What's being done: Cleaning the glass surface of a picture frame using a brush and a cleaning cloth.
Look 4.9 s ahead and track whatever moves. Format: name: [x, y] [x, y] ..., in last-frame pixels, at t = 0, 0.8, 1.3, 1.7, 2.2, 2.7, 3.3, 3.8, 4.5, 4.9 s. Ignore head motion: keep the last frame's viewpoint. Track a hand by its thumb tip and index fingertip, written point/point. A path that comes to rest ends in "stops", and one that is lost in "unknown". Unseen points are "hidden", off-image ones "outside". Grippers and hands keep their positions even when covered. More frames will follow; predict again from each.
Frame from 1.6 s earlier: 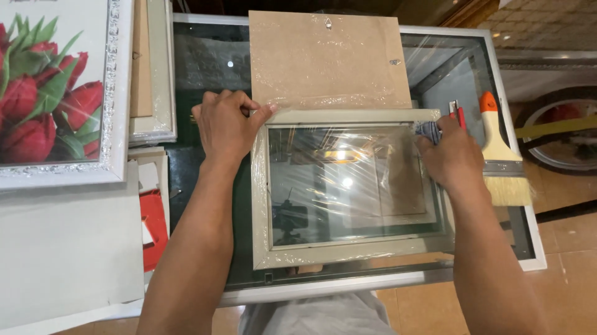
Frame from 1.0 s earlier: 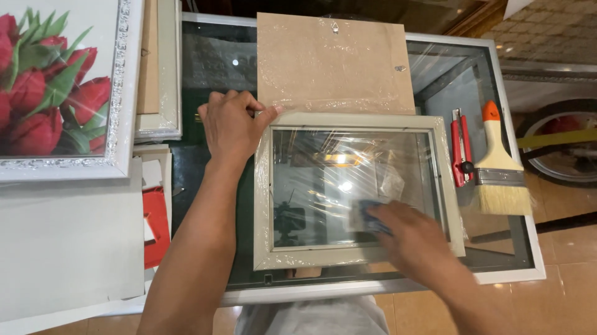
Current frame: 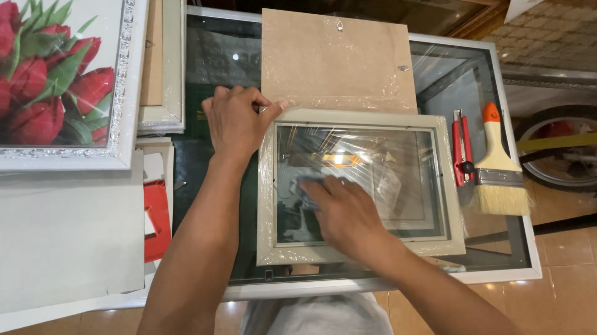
blue checkered cleaning cloth: [308, 189] [293, 198] [364, 140] [393, 141] [370, 147] [295, 165] [414, 179] [285, 145] [339, 200] [373, 207]
right hand: [319, 210]/[305, 186] [308, 212]/[293, 191] [370, 160]/[371, 135] [394, 154]/[401, 142] [371, 162]/[378, 147] [301, 182]/[300, 165] [418, 196]/[418, 181] [299, 157]/[286, 142] [340, 214]/[339, 195] [377, 218]/[375, 198]

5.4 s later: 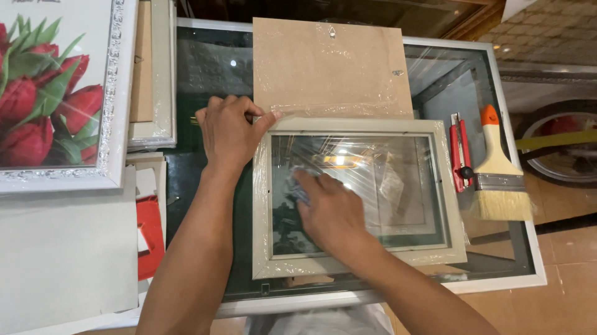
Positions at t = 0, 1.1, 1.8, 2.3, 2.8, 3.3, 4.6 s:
blue checkered cleaning cloth: [300, 189] [280, 148] [422, 182] [331, 228] [436, 210] [283, 193] [360, 149]
right hand: [303, 204]/[298, 174] [293, 159]/[286, 141] [434, 198]/[422, 176] [347, 244]/[324, 222] [434, 223]/[431, 199] [289, 210]/[289, 187] [362, 163]/[365, 147]

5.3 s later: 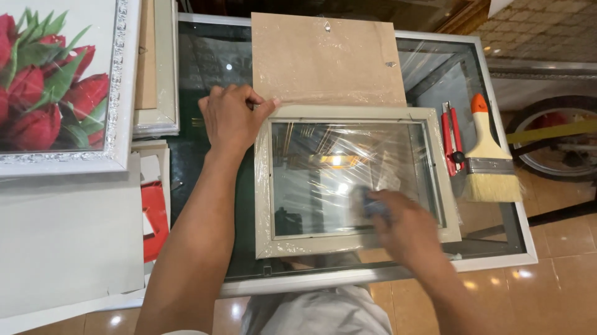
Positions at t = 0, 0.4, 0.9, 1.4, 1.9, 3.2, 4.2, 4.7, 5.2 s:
blue checkered cleaning cloth: [374, 207] [353, 199] [399, 142] [278, 141] [417, 145] [385, 182] [278, 133] [372, 187] [306, 198]
right hand: [376, 221]/[371, 198] [354, 213]/[353, 191] [400, 155]/[407, 142] [285, 157]/[287, 142] [422, 162]/[425, 146] [390, 201]/[382, 175] [291, 145]/[279, 129] [390, 202]/[368, 189] [321, 216]/[300, 215]

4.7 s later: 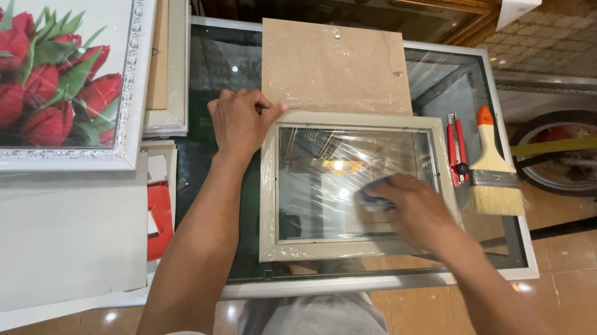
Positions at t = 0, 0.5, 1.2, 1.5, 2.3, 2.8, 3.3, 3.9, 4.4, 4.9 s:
blue checkered cleaning cloth: [375, 195] [309, 203] [376, 181] [292, 182] [283, 159] [355, 143] [292, 187] [344, 180] [417, 138] [282, 133]
right hand: [392, 211]/[371, 196] [323, 222]/[302, 220] [386, 206]/[369, 192] [297, 194]/[290, 178] [287, 176]/[293, 162] [356, 156]/[361, 144] [300, 201]/[293, 186] [339, 193]/[347, 183] [414, 145]/[426, 141] [285, 149]/[290, 135]

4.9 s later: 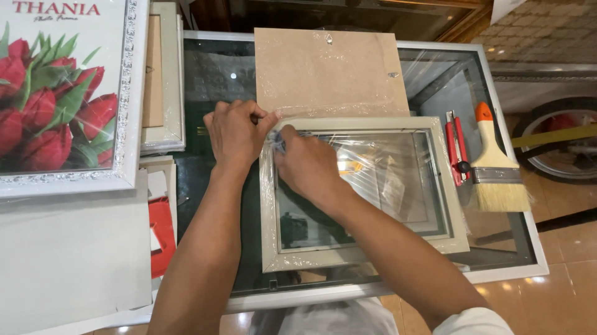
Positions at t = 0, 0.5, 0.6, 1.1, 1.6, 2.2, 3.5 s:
blue checkered cleaning cloth: [279, 141] [419, 132] [417, 161] [395, 133] [385, 176] [374, 213] [341, 140]
right hand: [282, 158]/[287, 143] [420, 151]/[426, 141] [424, 184]/[421, 170] [395, 149]/[396, 136] [394, 198]/[387, 188] [383, 239]/[379, 226] [351, 157]/[346, 146]

